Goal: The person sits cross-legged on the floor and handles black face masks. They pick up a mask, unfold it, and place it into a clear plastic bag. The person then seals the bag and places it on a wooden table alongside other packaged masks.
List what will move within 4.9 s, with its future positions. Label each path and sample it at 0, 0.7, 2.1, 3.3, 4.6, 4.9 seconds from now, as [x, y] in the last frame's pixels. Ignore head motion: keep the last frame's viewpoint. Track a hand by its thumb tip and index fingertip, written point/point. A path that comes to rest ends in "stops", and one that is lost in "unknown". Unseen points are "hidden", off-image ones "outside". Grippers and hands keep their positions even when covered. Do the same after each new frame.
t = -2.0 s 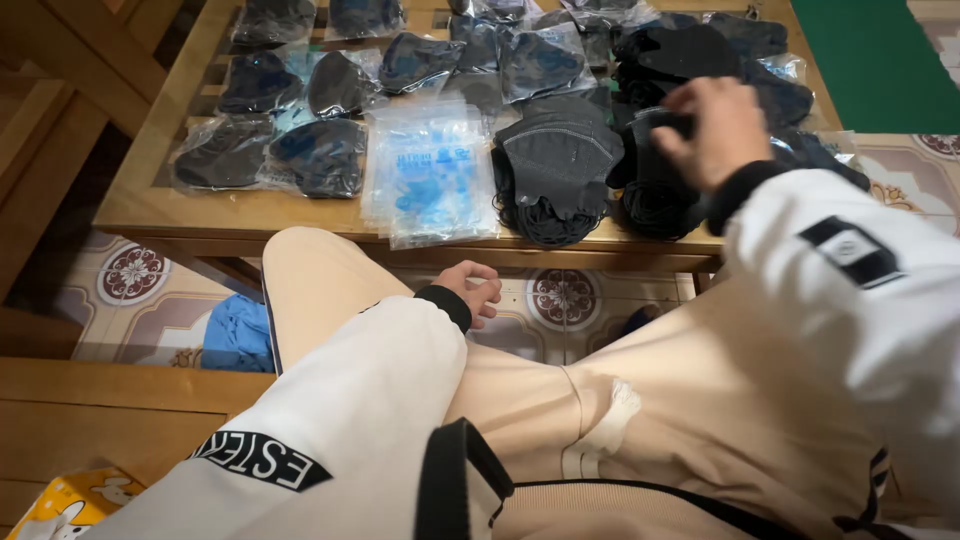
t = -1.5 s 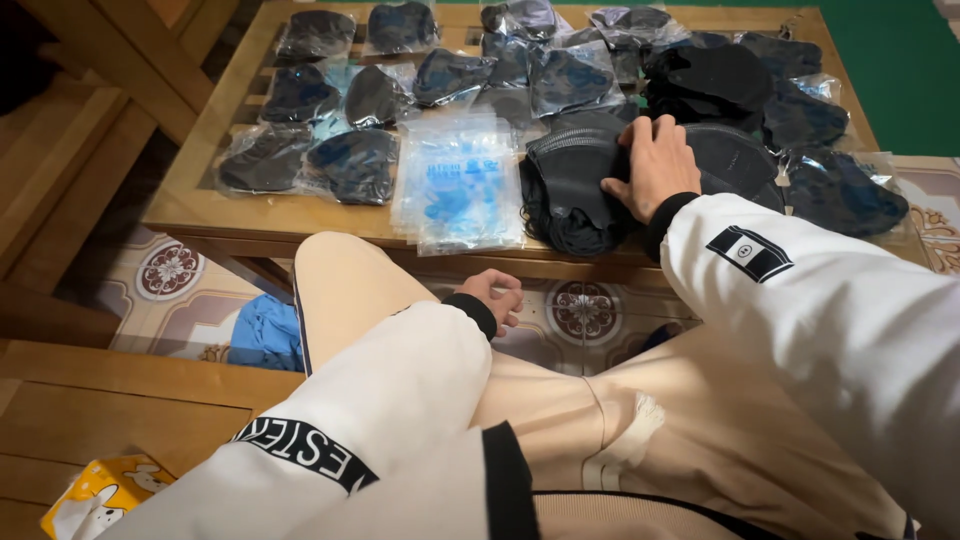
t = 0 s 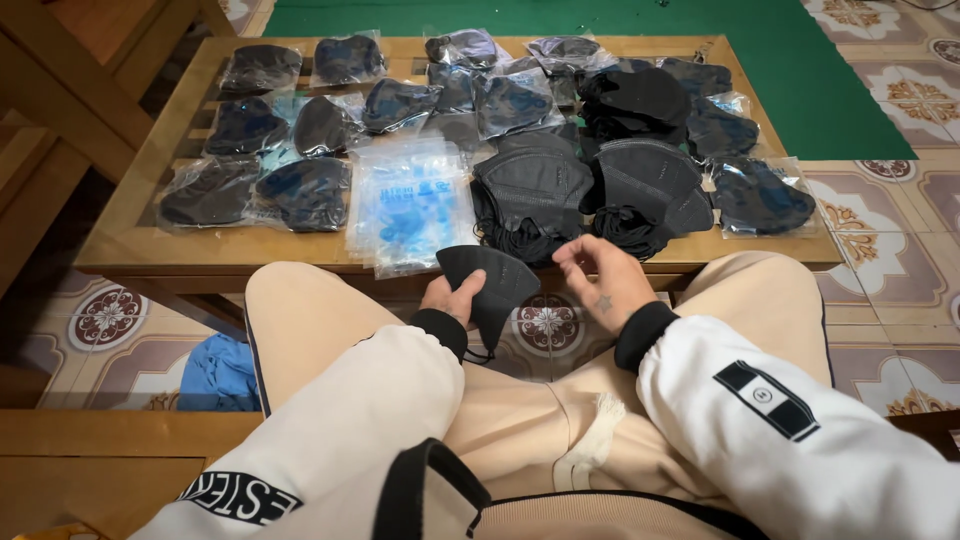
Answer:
black face mask: [535, 183] [533, 186] [553, 182] [508, 287] hidden hidden
left hand: [486, 270]/[465, 275] [492, 263]/[466, 266] [479, 264]/[457, 267] [491, 249]/[473, 271] [469, 256]/[457, 273] [474, 255]/[459, 269]
right hand: [566, 268]/[557, 258] [579, 208]/[572, 199] [592, 165]/[590, 154] [541, 261]/[539, 268] [557, 224]/[556, 210] [556, 217]/[557, 196]

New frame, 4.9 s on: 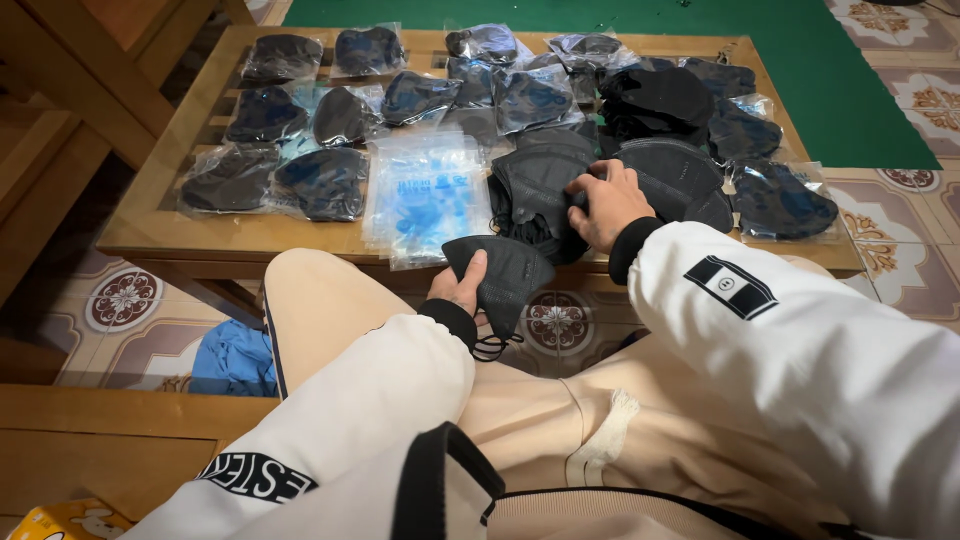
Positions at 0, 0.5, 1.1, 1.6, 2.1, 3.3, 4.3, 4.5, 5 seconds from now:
black face mask: [545, 179] [545, 179] [557, 179] [589, 190] [517, 274] hidden hidden hidden hidden
left hand: [490, 247]/[473, 262] [486, 243]/[471, 258] [486, 244]/[472, 259] [482, 236]/[468, 252] [479, 245]/[477, 256] [468, 225]/[493, 214] [500, 263]/[486, 266] [496, 264]/[482, 265] [497, 257]/[476, 260]
right hand: [573, 213]/[574, 192] [574, 205]/[575, 187] [599, 162]/[601, 148] [641, 176]/[641, 166] [558, 257]/[558, 247] [549, 252]/[544, 267] [549, 229]/[546, 228] [570, 207]/[565, 203] [564, 211]/[560, 195]

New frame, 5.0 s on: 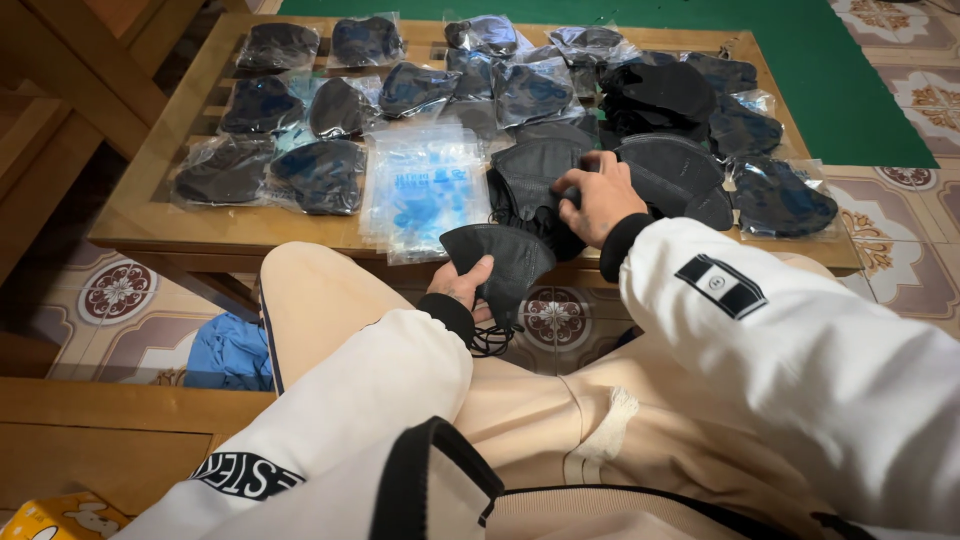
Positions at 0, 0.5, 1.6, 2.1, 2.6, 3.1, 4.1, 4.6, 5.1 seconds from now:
black face mask stack: [501, 264] [500, 266] [493, 277] [505, 277] [520, 276] [522, 275] [498, 260] stops
black face mask: [543, 174] [546, 177] [515, 264] [520, 268] hidden hidden hidden hidden hidden
left hand: [496, 253]/[474, 255] [497, 251]/[475, 257] [492, 241]/[480, 247] [465, 231]/[505, 249] [505, 229]/[493, 254] [471, 217]/[498, 209] [483, 244]/[467, 253] stops
right hand: [564, 206]/[560, 190] [582, 181]/[590, 164] [563, 250]/[561, 239] [561, 248]/[568, 243] [555, 244]/[553, 245] [550, 249]/[541, 263] [555, 199]/[554, 201] [551, 206]/[551, 192] [578, 171]/[585, 142]

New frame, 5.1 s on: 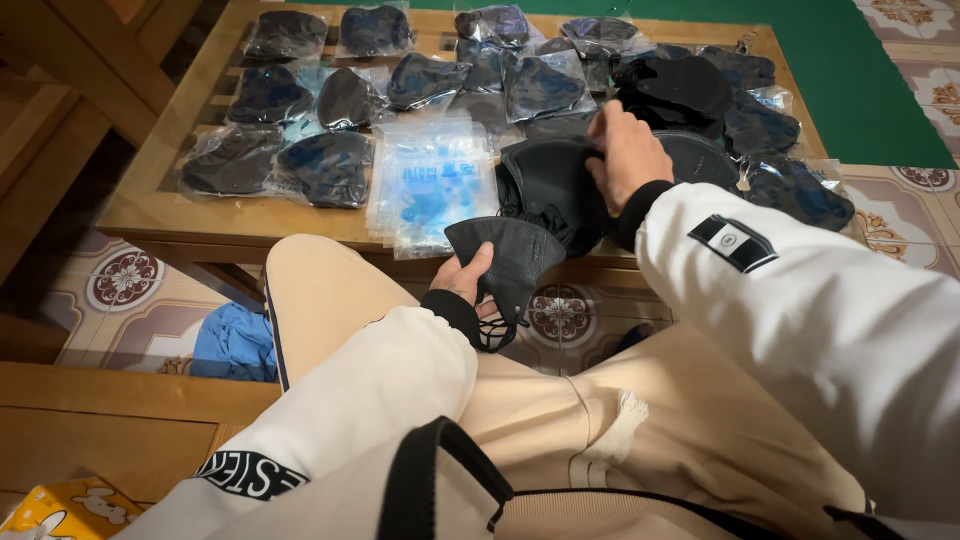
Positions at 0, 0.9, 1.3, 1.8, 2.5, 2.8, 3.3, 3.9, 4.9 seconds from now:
black face mask stack: [509, 256] [500, 253] [513, 270] [534, 274] [534, 272] [533, 269] [513, 263] stops
black face mask: [557, 177] [591, 255] [536, 266] [538, 272] hidden hidden hidden hidden hidden
left hand: [494, 237]/[474, 247] [501, 236]/[481, 243] [522, 245]/[503, 242] [520, 220]/[504, 248] [485, 213]/[520, 210] [545, 245]/[532, 249] [506, 240]/[478, 252] [507, 242]/[479, 252] [491, 246]/[482, 256]
right hand: [590, 166]/[598, 136] [626, 216]/[620, 206] [569, 245]/[577, 238] [572, 239]/[581, 232] [564, 239]/[556, 255] [562, 233]/[556, 245] [570, 205]/[568, 200] [566, 195]/[563, 179] [607, 153]/[609, 125]

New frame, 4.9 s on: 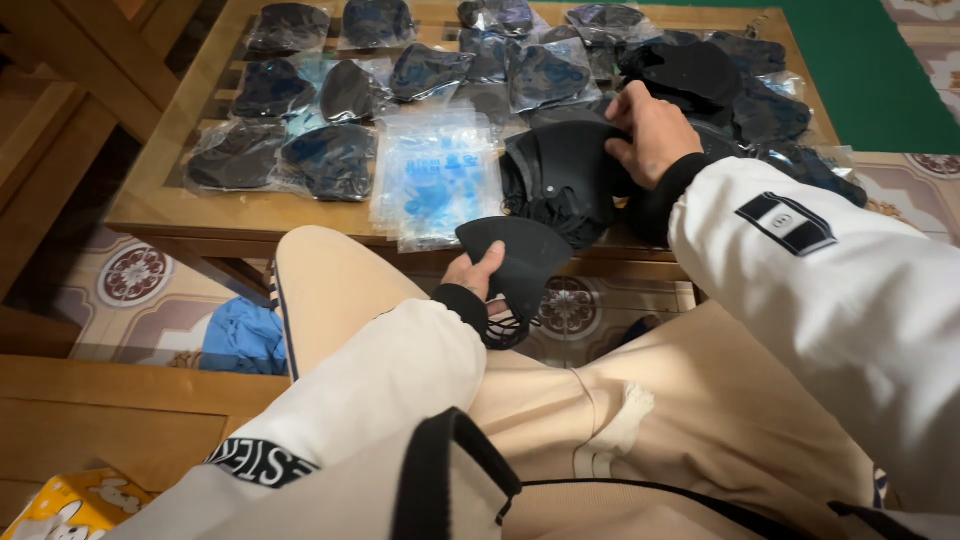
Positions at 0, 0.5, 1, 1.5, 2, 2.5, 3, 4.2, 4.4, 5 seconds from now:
black face mask stack: [518, 256] [514, 256] [496, 239] [524, 268] [534, 266] [531, 267] [521, 260] [517, 260] [515, 259] [503, 236]
black face mask: [573, 165] [585, 153] [562, 265] [539, 260] [537, 263] hidden hidden hidden hidden hidden
black face mask: hidden hidden [569, 162] [569, 162] [569, 162] [569, 162] [569, 162] [559, 167] [569, 165] [626, 178]
left hand: [497, 242]/[488, 252] [497, 241]/[495, 247] [507, 225]/[482, 240] [499, 206]/[495, 228] [518, 219]/[496, 244] [479, 208]/[512, 201] [513, 238]/[494, 249] [505, 235]/[476, 250] [495, 239]/[493, 253] [488, 218]/[473, 233]
right hand: [614, 146]/[616, 117] [624, 124]/[618, 119] [588, 226]/[574, 216] [567, 238]/[577, 233] [564, 238]/[564, 245] [564, 236]/[558, 257] [556, 229]/[555, 236] [596, 167]/[602, 145] [622, 146]/[608, 129] [671, 145]/[669, 137]

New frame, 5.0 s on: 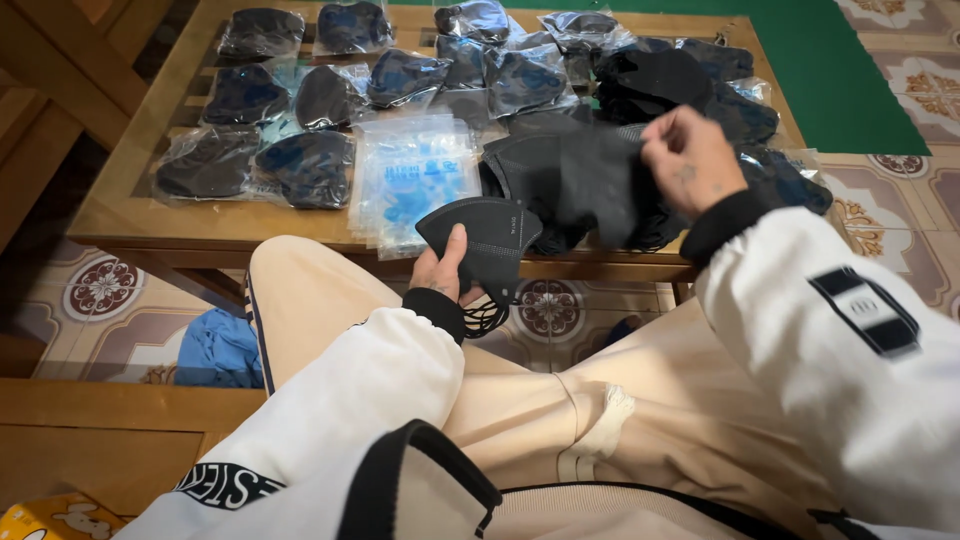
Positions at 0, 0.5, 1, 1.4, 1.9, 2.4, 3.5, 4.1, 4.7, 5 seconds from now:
black face mask stack: [485, 240] [497, 267] [517, 269] [518, 266] [515, 268] [504, 258] [497, 262] [498, 260] [477, 243] [489, 265]
black face mask: [605, 180] [512, 261] [520, 266] hidden hidden hidden hidden hidden hidden hidden
black face mask: hidden [545, 169] [545, 169] [545, 169] [545, 169] [545, 169] [536, 168] [558, 163] [560, 226] [508, 252]
left hand: [469, 222]/[455, 237] [488, 214]/[483, 232] [468, 207]/[498, 233] [454, 208]/[487, 196] [462, 204]/[500, 201] [479, 237]/[464, 246] [481, 238]/[461, 249] [469, 238]/[466, 252] [465, 225]/[455, 240] [463, 238]/[456, 244]
right hand: [646, 147]/[645, 139] [546, 237]/[551, 227] [553, 239]/[562, 228] [555, 234]/[549, 250] [553, 226]/[547, 245] [556, 200]/[554, 195] [559, 197]/[560, 178] [601, 137]/[593, 132] [602, 194]/[587, 185] [548, 229]/[553, 219]

